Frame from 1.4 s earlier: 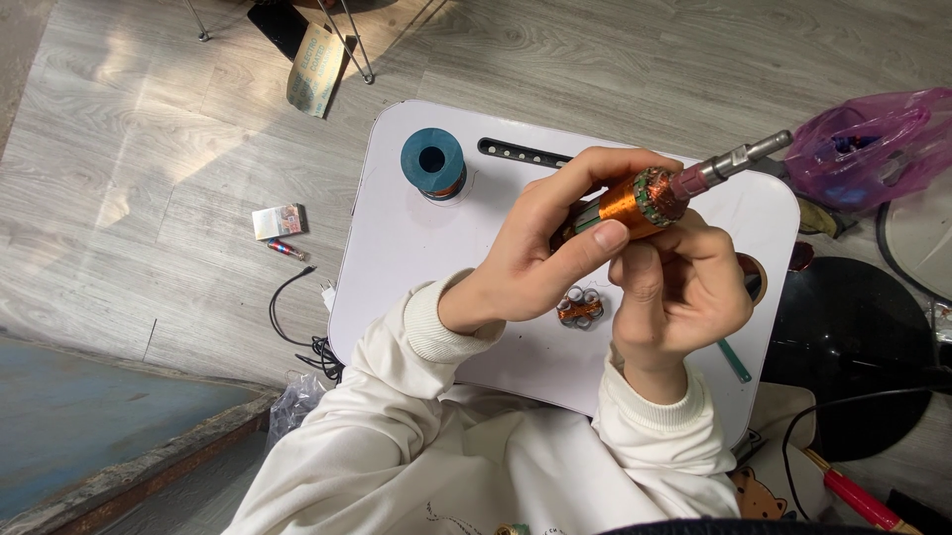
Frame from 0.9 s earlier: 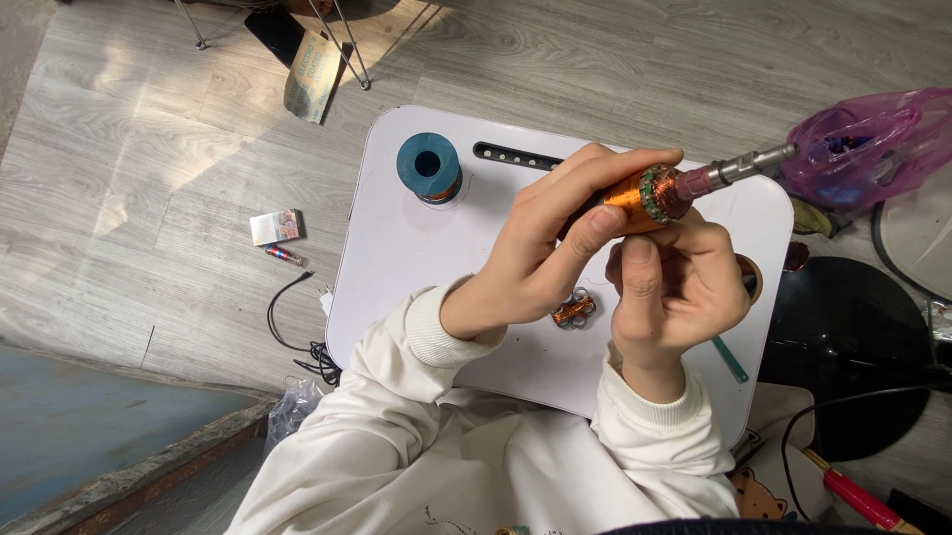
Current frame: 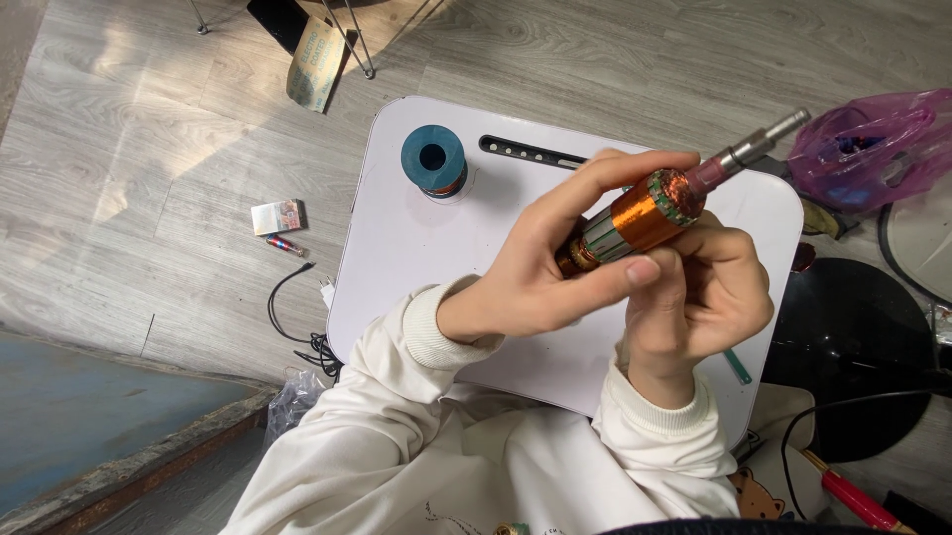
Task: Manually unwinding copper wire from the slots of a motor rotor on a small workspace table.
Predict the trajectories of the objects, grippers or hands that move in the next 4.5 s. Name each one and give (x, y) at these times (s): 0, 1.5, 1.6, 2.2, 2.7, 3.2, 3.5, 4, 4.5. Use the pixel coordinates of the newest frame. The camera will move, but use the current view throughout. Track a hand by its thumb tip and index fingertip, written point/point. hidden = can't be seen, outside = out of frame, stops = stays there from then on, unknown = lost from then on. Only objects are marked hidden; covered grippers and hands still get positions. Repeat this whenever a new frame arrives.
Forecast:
motor rotor with copper windings: (650, 213) (675, 205) (683, 216) (678, 224) (678, 223) (685, 228) (689, 227) (695, 215) (641, 167)
left hand: (652, 258)/(680, 159) (646, 225)/(664, 174) (657, 215)/(671, 181) (638, 212)/(659, 195) (629, 208)/(645, 207) (607, 242)/(644, 233) (642, 237)/(669, 232) (666, 215)/(693, 212) (660, 199)/(658, 115)
right hand: (669, 252)/(664, 253) (678, 252)/(746, 181) (673, 245)/(707, 184) (665, 259)/(699, 200) (661, 267)/(709, 208) (674, 255)/(729, 215) (681, 237)/(745, 213) (674, 209)/(730, 198) (672, 213)/(661, 169)

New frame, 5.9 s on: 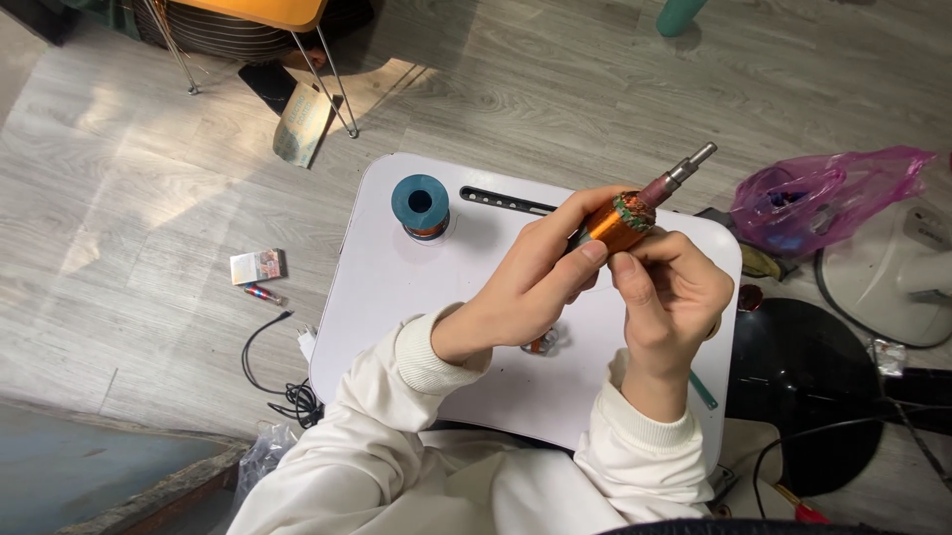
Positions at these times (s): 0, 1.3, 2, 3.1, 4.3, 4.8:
left hand: (599, 239)/(637, 190) (603, 261)/(636, 193) (599, 247)/(638, 181) (606, 243)/(635, 177) (593, 261)/(635, 197) (591, 250)/(629, 186)

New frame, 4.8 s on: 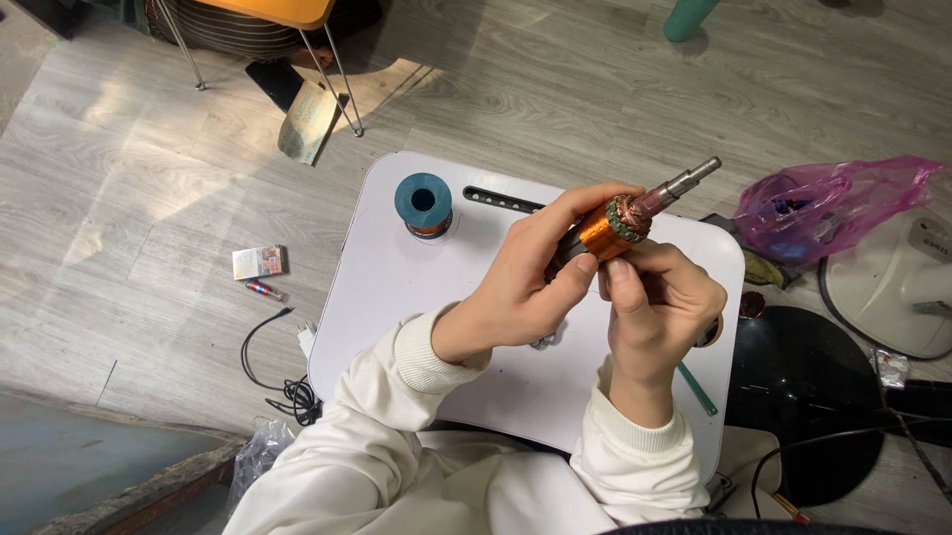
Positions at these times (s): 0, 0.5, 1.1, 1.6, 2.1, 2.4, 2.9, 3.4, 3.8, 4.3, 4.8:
motor rotor with copper windings: (611, 229) (611, 232) (610, 239) (606, 238) (611, 250) (613, 255) (609, 256) (602, 258) (608, 266) stops
left hand: (593, 250)/(633, 186) (595, 262)/(630, 198) (602, 266)/(626, 209) (610, 273)/(619, 210) (614, 271)/(614, 215) (595, 263)/(617, 221) (579, 264)/(612, 224) (598, 274)/(603, 223) (601, 282)/(607, 229) (595, 265)/(606, 231) (589, 257)/(609, 233)
right hand: (612, 257)/(607, 271) (616, 265)/(613, 285) (619, 268)/(613, 291) (615, 269)/(617, 273) (613, 269)/(646, 219) (617, 265)/(648, 227) (615, 259)/(638, 234) (613, 271)/(638, 231) (606, 286)/(640, 240) (599, 291)/(639, 245) (604, 285)/(642, 249)

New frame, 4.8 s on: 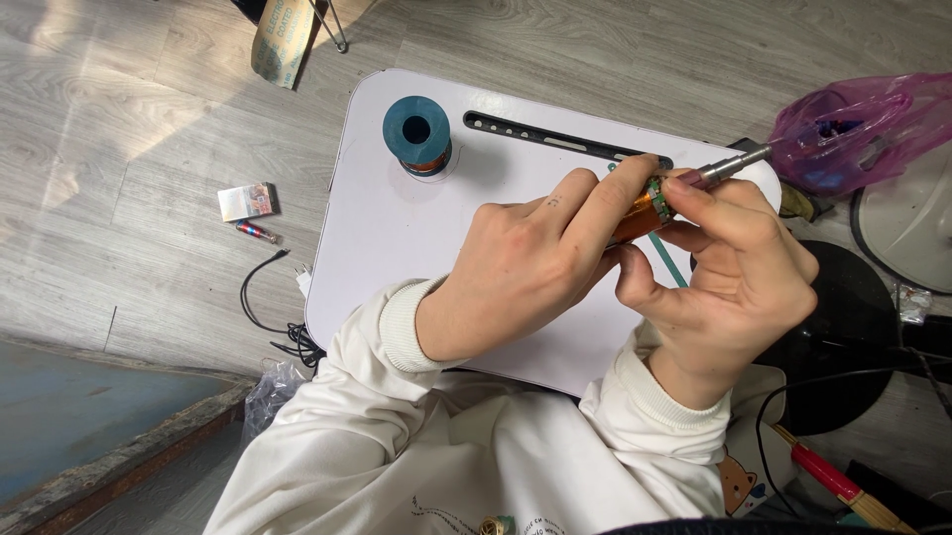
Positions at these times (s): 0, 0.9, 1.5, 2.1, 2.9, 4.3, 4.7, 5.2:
motor rotor with copper windings: (638, 213) (615, 168) (638, 158) (636, 179) (639, 173) (648, 175) (661, 168) (654, 184)
small metal bobbin with copper wire: hidden (549, 292) (577, 263) (563, 288) (562, 287) (584, 277) (577, 281) (608, 275)
left hand: (614, 197)/(642, 168) (634, 199)/(634, 121) (631, 180)/(679, 103) (618, 205)/(683, 133) (624, 215)/(689, 121) (623, 207)/(690, 128) (627, 190)/(691, 113) (632, 208)/(694, 141)
right hand: (630, 230)/(681, 187) (678, 203)/(823, 104) (641, 198)/(650, 208) (639, 217)/(649, 224) (644, 209)/(646, 218) (652, 211)/(646, 229) (655, 209)/(649, 227) (647, 222)/(643, 232)

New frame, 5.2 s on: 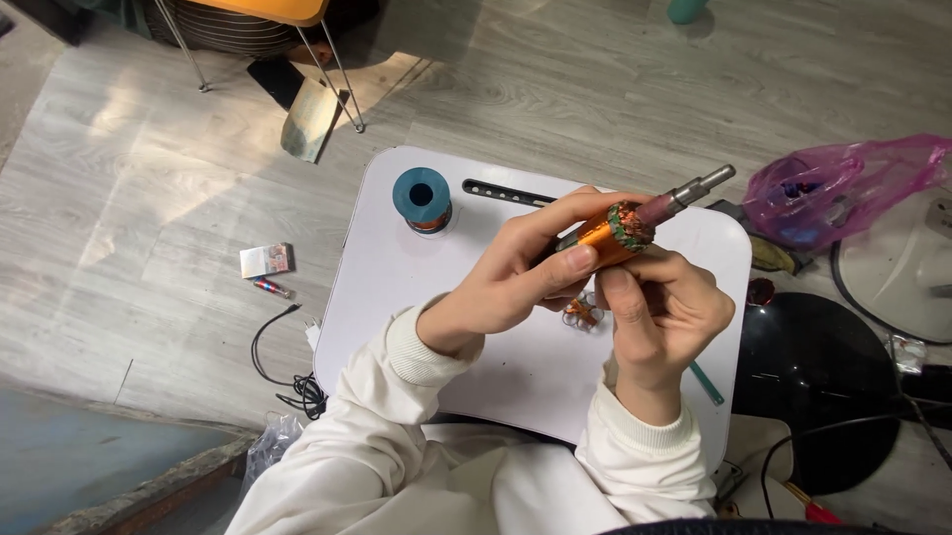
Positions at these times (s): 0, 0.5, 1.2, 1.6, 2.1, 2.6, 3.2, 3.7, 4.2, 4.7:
left hand: (590, 252)/(638, 201) (594, 250)/(627, 185) (579, 240)/(627, 200) (592, 236)/(632, 183) (582, 231)/(637, 205) (574, 224)/(632, 183) (594, 243)/(631, 189) (591, 247)/(634, 183) (594, 254)/(625, 184) (586, 247)/(615, 174)
right hand: (613, 267)/(613, 276) (611, 254)/(607, 271) (623, 261)/(616, 269) (621, 252)/(614, 270) (624, 262)/(620, 273) (626, 255)/(621, 256) (625, 252)/(618, 264) (629, 253)/(627, 265) (629, 261)/(634, 261) (636, 258)/(634, 266)

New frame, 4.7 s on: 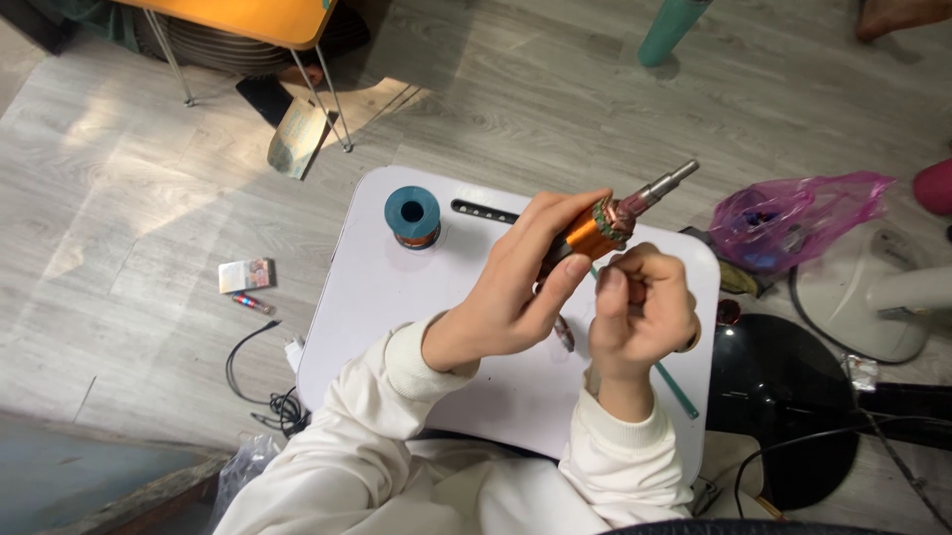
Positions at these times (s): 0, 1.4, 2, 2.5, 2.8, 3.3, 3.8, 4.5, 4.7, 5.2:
motor rotor with copper windings: (595, 230) (570, 227) (569, 226) (584, 240) (590, 242) (583, 226) (576, 225) (552, 217) (538, 207) (534, 216)
small metal bobbin with copper wire: (564, 333) (547, 316) (540, 313) (546, 321) (551, 322) (552, 315) (559, 315) (531, 318) stops
left hand: (576, 252)/(601, 186) (549, 249)/(575, 187) (543, 255)/(567, 184) (560, 267)/(582, 202) (570, 266)/(588, 205) (556, 240)/(572, 191) (561, 240)/(569, 186) (542, 244)/(548, 176) (523, 239)/(536, 168) (524, 243)/(532, 175)
right hand: (618, 266)/(615, 275) (571, 258)/(568, 255) (567, 264)/(573, 269) (569, 275)/(567, 280) (580, 274)/(579, 279) (594, 274)/(596, 280) (606, 286)/(601, 284) (591, 280)/(600, 235) (571, 269)/(575, 260) (557, 276)/(567, 279)

